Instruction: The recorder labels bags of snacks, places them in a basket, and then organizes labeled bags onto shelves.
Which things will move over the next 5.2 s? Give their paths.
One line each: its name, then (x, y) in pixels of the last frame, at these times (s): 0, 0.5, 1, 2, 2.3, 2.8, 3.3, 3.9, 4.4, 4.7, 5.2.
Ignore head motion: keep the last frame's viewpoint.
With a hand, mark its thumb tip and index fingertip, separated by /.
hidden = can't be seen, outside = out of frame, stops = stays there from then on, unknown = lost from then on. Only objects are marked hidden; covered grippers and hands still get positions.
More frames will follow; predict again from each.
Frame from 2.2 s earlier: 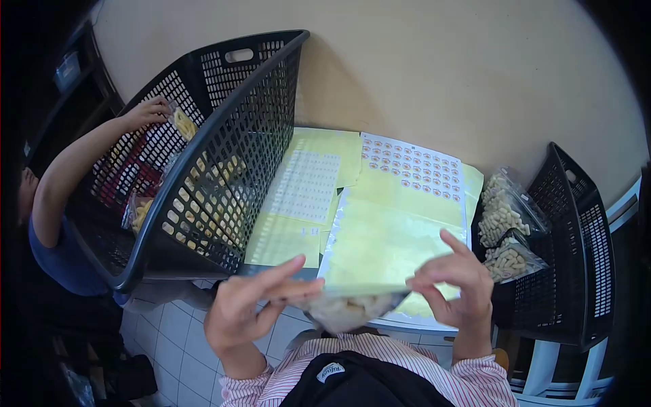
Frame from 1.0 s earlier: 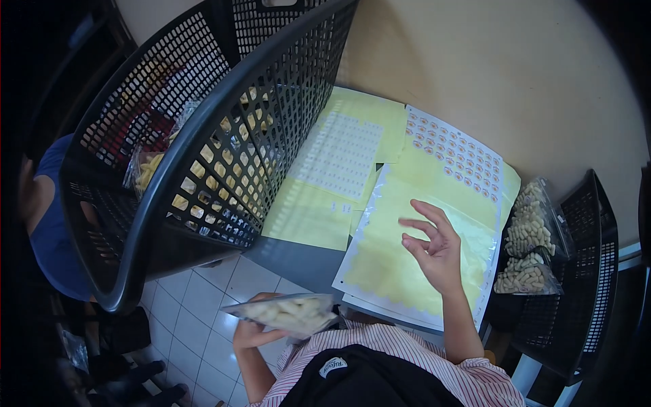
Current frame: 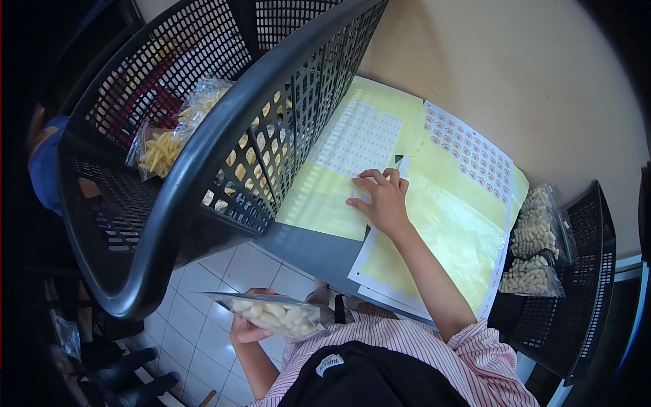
silver-backed pouch of white snacks: (275, 315) (299, 315) (349, 316) (355, 295) (355, 295) (355, 295) (355, 295) (365, 235) (435, 258) (447, 265) (448, 271)
small white label: hidden hidden hidden (366, 193) (364, 192) (367, 190) (433, 222) (440, 179) (471, 225) (454, 222) (451, 230)
left hand: (267, 338)/(268, 291) (292, 328)/(290, 287) (306, 319)/(335, 280) (346, 203)/(347, 185) (346, 203)/(347, 185) (345, 200)/(348, 184) (345, 205)/(347, 183) (322, 194)/(346, 180) (409, 202)/(423, 210) (431, 225)/(440, 219) (437, 233)/(446, 226)
right hand: (353, 205)/(359, 184) (361, 211)/(362, 194) (365, 206)/(371, 188) (357, 205)/(360, 185) (357, 200)/(357, 186) (377, 196)/(376, 188) (417, 277)/(430, 225) (406, 220)/(441, 186) (465, 242)/(472, 235) (456, 229)/(462, 227) (458, 238)/(466, 236)

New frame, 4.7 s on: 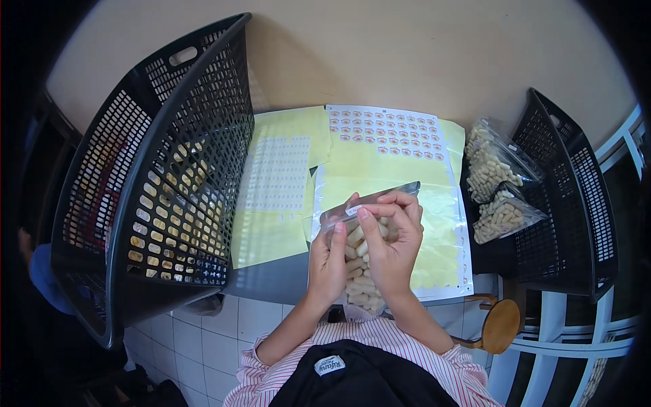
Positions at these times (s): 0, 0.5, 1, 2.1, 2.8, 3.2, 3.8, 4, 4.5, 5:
silver-backed pouch of white snacks: (362, 252) (369, 257) (372, 251) (321, 257) (334, 256) (334, 258) (334, 257) (334, 256) (334, 251) (329, 246)
round logo sticker: hidden hidden hidden (395, 150) (395, 150) (394, 150) (399, 151) (401, 151) (357, 192) (346, 252)
left hand: (337, 222)/(354, 211) (349, 227)/(361, 215) (351, 224)/(364, 213) (269, 220)/(270, 220) (298, 216)/(302, 217) (299, 217)/(303, 218) (301, 215)/(305, 217) (302, 215)/(306, 217) (294, 214)/(300, 212) (286, 213)/(292, 210)
right hand: (358, 216)/(365, 211) (369, 222)/(376, 217) (366, 219)/(373, 216) (416, 182)/(420, 172) (393, 156)/(398, 156) (395, 156)/(398, 157) (404, 151)/(406, 158) (403, 150)/(406, 155) (374, 209)/(378, 209) (353, 269)/(354, 267)

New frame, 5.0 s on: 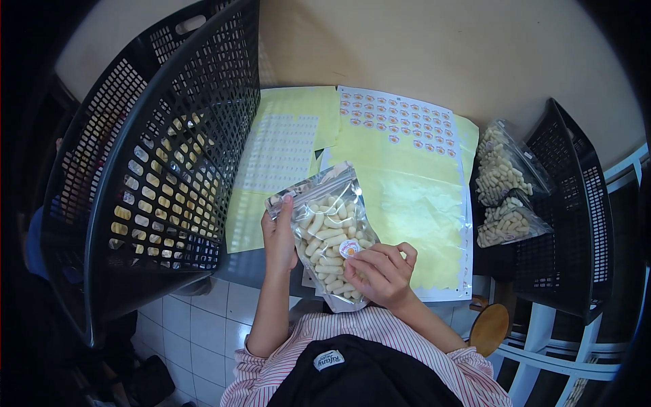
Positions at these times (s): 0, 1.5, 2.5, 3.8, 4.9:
silver-backed pouch of white snacks: (330, 237) (342, 240) (506, 309) (521, 313) (609, 310)
silver-backed pouch of white snacks: (511, 227) (511, 227) (511, 227) (513, 308) (487, 313)
black plastic basket: (569, 214) (569, 214) (569, 214) (569, 214) (561, 246)
round logo sticker: (350, 248) (351, 253) (484, 323) hidden hidden
left hand: (287, 197)/(293, 194) (290, 193)/(294, 185) (451, 291)/(448, 256) (454, 309)/(463, 282) (562, 304)/(564, 281)
right hand: (353, 264)/(356, 262) (331, 306)/(344, 261) (445, 338)/(458, 310) (585, 330)/(584, 335) (597, 267)/(605, 265)

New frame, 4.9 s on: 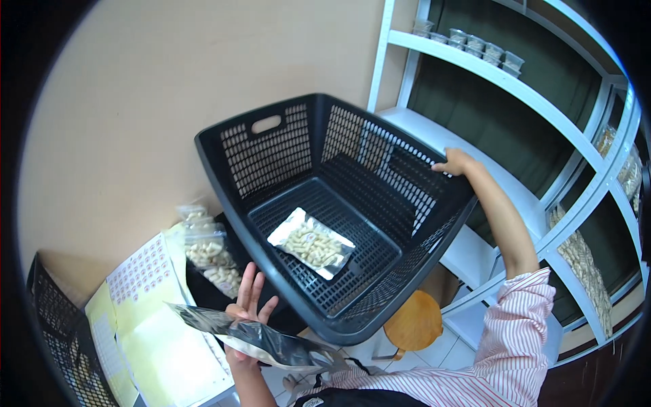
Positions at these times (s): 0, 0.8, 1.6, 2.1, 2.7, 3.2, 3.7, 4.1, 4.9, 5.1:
silver-backed pouch of white snacks: (259, 339) (257, 372) (357, 286) (362, 283) (421, 318) (407, 304) (414, 293) stops
black pouch of white snacks: (226, 280) (226, 280) (226, 280) (226, 280) (226, 280) (226, 280) (222, 278) (223, 287) (400, 305) (383, 316)
large clear pouch of white snacks: (206, 249) (206, 249) (206, 249) (206, 249) (206, 249) (206, 249) (206, 249) (228, 232) (417, 333) (414, 333)
black plastic basket: (331, 224) (446, 349) (433, 305) (435, 296) (435, 287) stops
round logo sticker: hidden hidden hidden (377, 288) (431, 321) hidden hidden hidden hidden hidden
left hand: (243, 352)/(247, 315) (306, 385)/(311, 386) (370, 281)/(373, 275) (380, 281)/(376, 274) (434, 312)/(418, 294) (254, 273)/(204, 288) (251, 275)/(212, 275) (252, 281)/(214, 289) (398, 324)/(392, 296) (392, 331)/(385, 297)
right hand: (433, 170)/(445, 153) (537, 372)/(535, 371) (451, 369)/(452, 371) (450, 360)/(453, 359) (422, 339)/(425, 327) (411, 320)/(431, 312) (251, 252)/(253, 221) (253, 232)/(250, 230) (426, 338)/(425, 337) (433, 341)/(438, 340)

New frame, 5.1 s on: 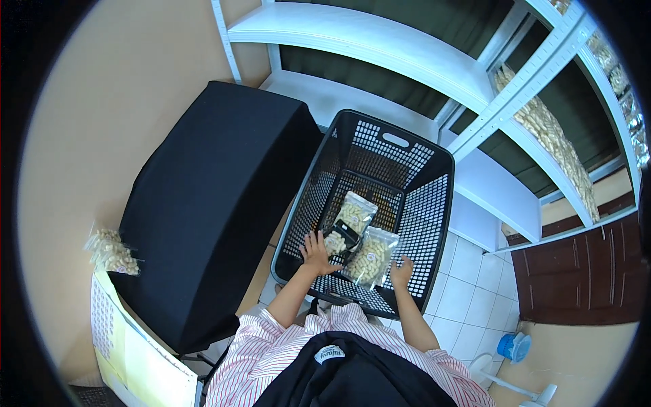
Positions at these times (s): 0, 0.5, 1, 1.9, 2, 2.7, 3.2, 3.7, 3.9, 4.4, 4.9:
small clear pouch of white snacks: (119, 259) (119, 259) (119, 259) (134, 261) (136, 256) (250, 242) (351, 225) (338, 231) (331, 243) stops
pair of small clear snack pouches: (104, 244) (104, 244) (104, 244) (113, 246) (123, 238) (160, 261) (374, 229) (379, 247) (384, 244) (424, 244) (501, 278)
left hand: (339, 268)/(318, 233) (188, 243)/(148, 252) (157, 260)/(130, 289) (152, 243)/(126, 264) (155, 241)/(130, 261) unknown
right hand: (395, 262)/(401, 258) (263, 198)/(272, 198) (87, 241)/(90, 231) (123, 240)/(126, 236) (132, 232)/(135, 227) (187, 269)/(185, 257) (381, 238)/(382, 233) (397, 254)/(397, 254) (402, 252)/(403, 251) (456, 244)/(452, 244) (522, 260)/(518, 261)

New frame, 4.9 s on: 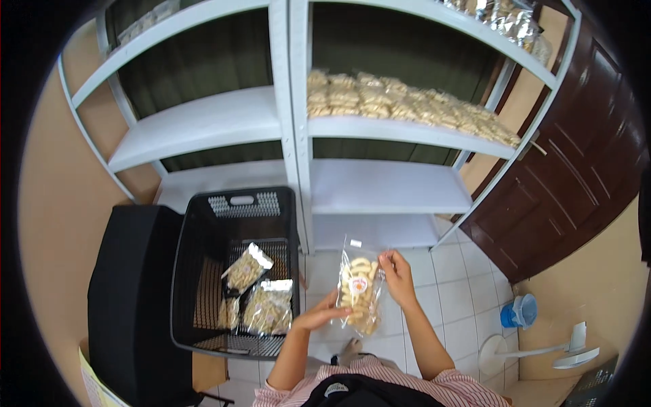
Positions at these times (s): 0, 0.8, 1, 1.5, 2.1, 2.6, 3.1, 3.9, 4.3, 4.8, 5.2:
pair of small clear snack pouches: (359, 288) (395, 193) (376, 173) (332, 169) (355, 162) (383, 40) outside outside outside outside outside
left hand: (350, 311)/(348, 287) (399, 241)/(371, 201) (388, 214)/(356, 173) (346, 191)/(313, 179) (367, 189)/(332, 175) (401, 81)/(349, 42) outside outside outside outside outside
right hand: (381, 257)/(378, 259) (392, 203)/(404, 165) (401, 131)/(414, 98) outside (467, 1)/(468, 4) (437, 43)/(420, 18) outside outside outside outside outside

